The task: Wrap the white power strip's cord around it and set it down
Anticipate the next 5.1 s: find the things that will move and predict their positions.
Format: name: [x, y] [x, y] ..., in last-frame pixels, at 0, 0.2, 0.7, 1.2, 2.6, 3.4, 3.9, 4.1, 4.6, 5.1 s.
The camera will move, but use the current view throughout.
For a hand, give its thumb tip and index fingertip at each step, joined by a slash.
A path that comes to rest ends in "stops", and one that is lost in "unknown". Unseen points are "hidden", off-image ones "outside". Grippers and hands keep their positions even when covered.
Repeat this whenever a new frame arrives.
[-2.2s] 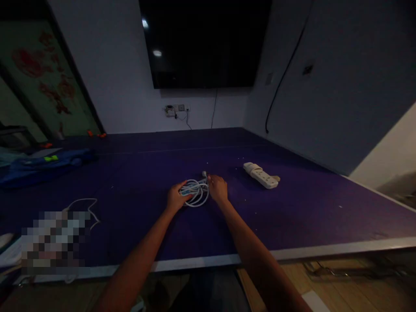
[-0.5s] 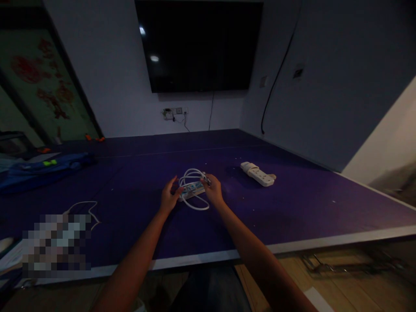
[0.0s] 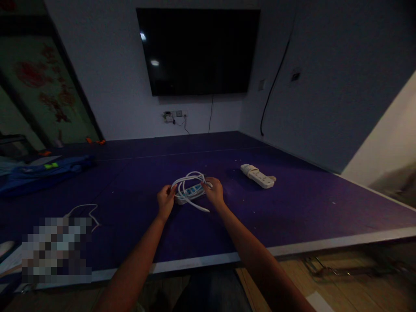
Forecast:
white power strip with blue sockets and cord: [191, 193] [192, 193] [191, 193] [192, 193] [195, 191] [196, 190] [196, 190] [189, 184] [166, 174] [175, 173]
left hand: [177, 186]/[175, 193] [174, 185]/[173, 193] [175, 185]/[174, 190] [179, 190]/[177, 183] [181, 194]/[181, 193] [187, 193]/[186, 192] [189, 198]/[187, 188] [184, 191]/[180, 184] [164, 184]/[158, 183] [168, 185]/[165, 183]
right hand: [203, 183]/[203, 182] [204, 184]/[204, 184] [205, 185]/[203, 184] [202, 182]/[202, 182] [230, 174]/[224, 180] [234, 176]/[234, 173] [206, 182]/[207, 183] [201, 187]/[204, 189] [197, 191]/[196, 183] [196, 188]/[197, 178]

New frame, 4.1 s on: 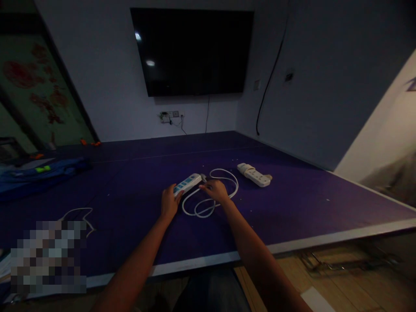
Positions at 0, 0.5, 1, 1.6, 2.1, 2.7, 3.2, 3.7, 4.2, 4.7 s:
white power strip with blue sockets and cord: [187, 185] [163, 175] [172, 174] [175, 173] [169, 173] [154, 172] [171, 172] [169, 162] [161, 152] [157, 161]
left hand: [182, 192]/[177, 185] [161, 185]/[155, 183] [166, 185]/[163, 184] [167, 183]/[166, 184] [162, 183]/[162, 184] [148, 183]/[148, 184] [178, 184]/[180, 174] [173, 171]/[175, 162] [167, 164]/[158, 152] [155, 164]/[161, 157]
right hand: [199, 187]/[202, 189] [195, 191]/[193, 183] [194, 188]/[195, 178] [196, 189]/[190, 188] [196, 191]/[193, 192] [210, 180]/[213, 173] [190, 158]/[190, 154] [180, 160]/[181, 152] [177, 169]/[176, 168] [174, 171]/[174, 171]

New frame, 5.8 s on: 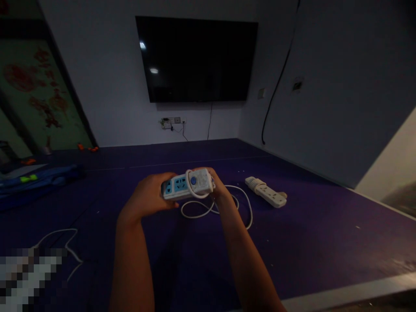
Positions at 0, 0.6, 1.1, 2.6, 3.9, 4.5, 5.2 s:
white power strip with blue sockets and cord: [182, 185] [164, 163] [187, 165] [175, 171] [176, 164] [186, 162] [196, 167]
left hand: [177, 202]/[181, 183] [167, 175]/[158, 162] [191, 179]/[178, 160] [170, 158]/[174, 173] [181, 164]/[173, 168] [187, 168]/[178, 159] [187, 164]/[185, 160]
right hand: [193, 174]/[194, 178] [174, 174]/[174, 175] [195, 161]/[196, 173] [196, 166]/[193, 171] [179, 170]/[178, 178] [182, 165]/[184, 174] [203, 154]/[202, 169]

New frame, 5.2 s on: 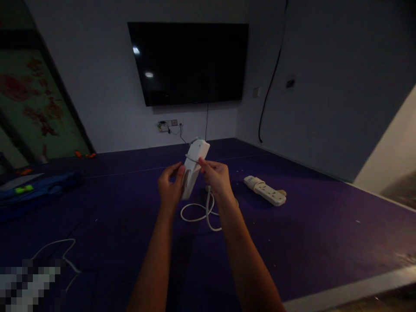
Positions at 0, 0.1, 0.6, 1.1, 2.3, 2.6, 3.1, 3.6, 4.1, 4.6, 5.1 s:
white power strip with blue sockets and cord: [193, 169] [191, 172] [185, 179] [169, 176] [186, 163] [184, 174] [175, 174] [168, 175] [173, 166] [181, 164] [182, 176]
left hand: [184, 167]/[182, 163] [182, 166]/[184, 167] [184, 164]/[187, 176] [173, 164]/[172, 171] [190, 173]/[182, 160] [174, 164]/[191, 175] [165, 162]/[179, 170] [159, 164]/[174, 174] [176, 169]/[171, 172] [182, 170]/[170, 168] [170, 166]/[177, 176]
right hand: [199, 157]/[199, 171] [198, 158]/[201, 174] [193, 164]/[195, 177] [192, 171]/[192, 176] [189, 162]/[190, 175] [193, 164]/[193, 177] [185, 172]/[187, 181] [183, 172]/[184, 181] [175, 174]/[177, 179] [179, 167]/[183, 171] [188, 167]/[192, 173]

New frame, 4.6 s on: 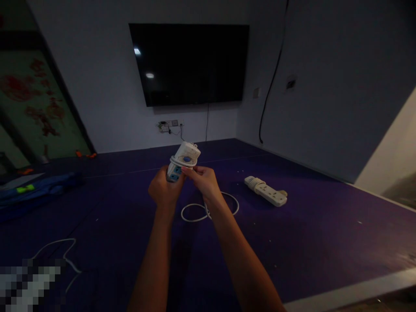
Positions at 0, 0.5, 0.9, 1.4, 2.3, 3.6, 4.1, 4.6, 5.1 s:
white power strip with blue sockets and cord: [181, 164] [182, 176] [180, 179] [172, 177] [166, 171] [187, 170] [187, 179] [185, 178] [181, 177]
left hand: [183, 171]/[171, 168] [170, 166]/[178, 176] [169, 164]/[189, 172] [160, 163]/[181, 170] [150, 164]/[173, 171] [191, 178]/[183, 169] [181, 166]/[195, 175] [173, 162]/[194, 173] [168, 161]/[191, 173]
right hand: [179, 166]/[183, 171] [188, 167]/[192, 174] [185, 172]/[187, 175] [187, 175]/[188, 180] [183, 170]/[172, 167] [192, 161]/[196, 174] [199, 159]/[202, 176] [198, 161]/[202, 178] [193, 160]/[195, 180]

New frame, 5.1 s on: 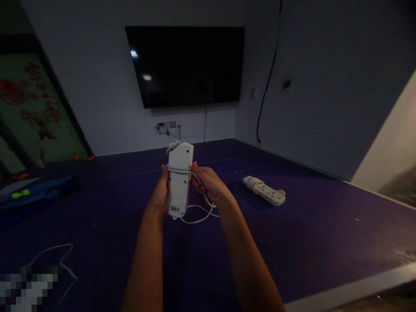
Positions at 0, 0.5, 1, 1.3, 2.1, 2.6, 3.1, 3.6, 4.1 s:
white power strip with blue sockets and cord: [179, 179] [169, 174] [173, 170] [175, 165] [182, 174] [171, 172] [174, 167] stops
left hand: [165, 163]/[189, 175] [152, 163]/[176, 170] [162, 168]/[174, 166] [172, 171]/[175, 171] [171, 166]/[192, 174] [160, 167]/[180, 174] [173, 170]/[176, 175] [180, 174]/[167, 172] [179, 172]/[162, 169]
right hand: [190, 162]/[193, 181] [189, 168]/[187, 175] [174, 176]/[176, 177] [172, 171]/[175, 173] [187, 163]/[192, 178] [190, 168]/[188, 177] [179, 172]/[171, 175] [182, 179]/[177, 183] [174, 171]/[178, 180]

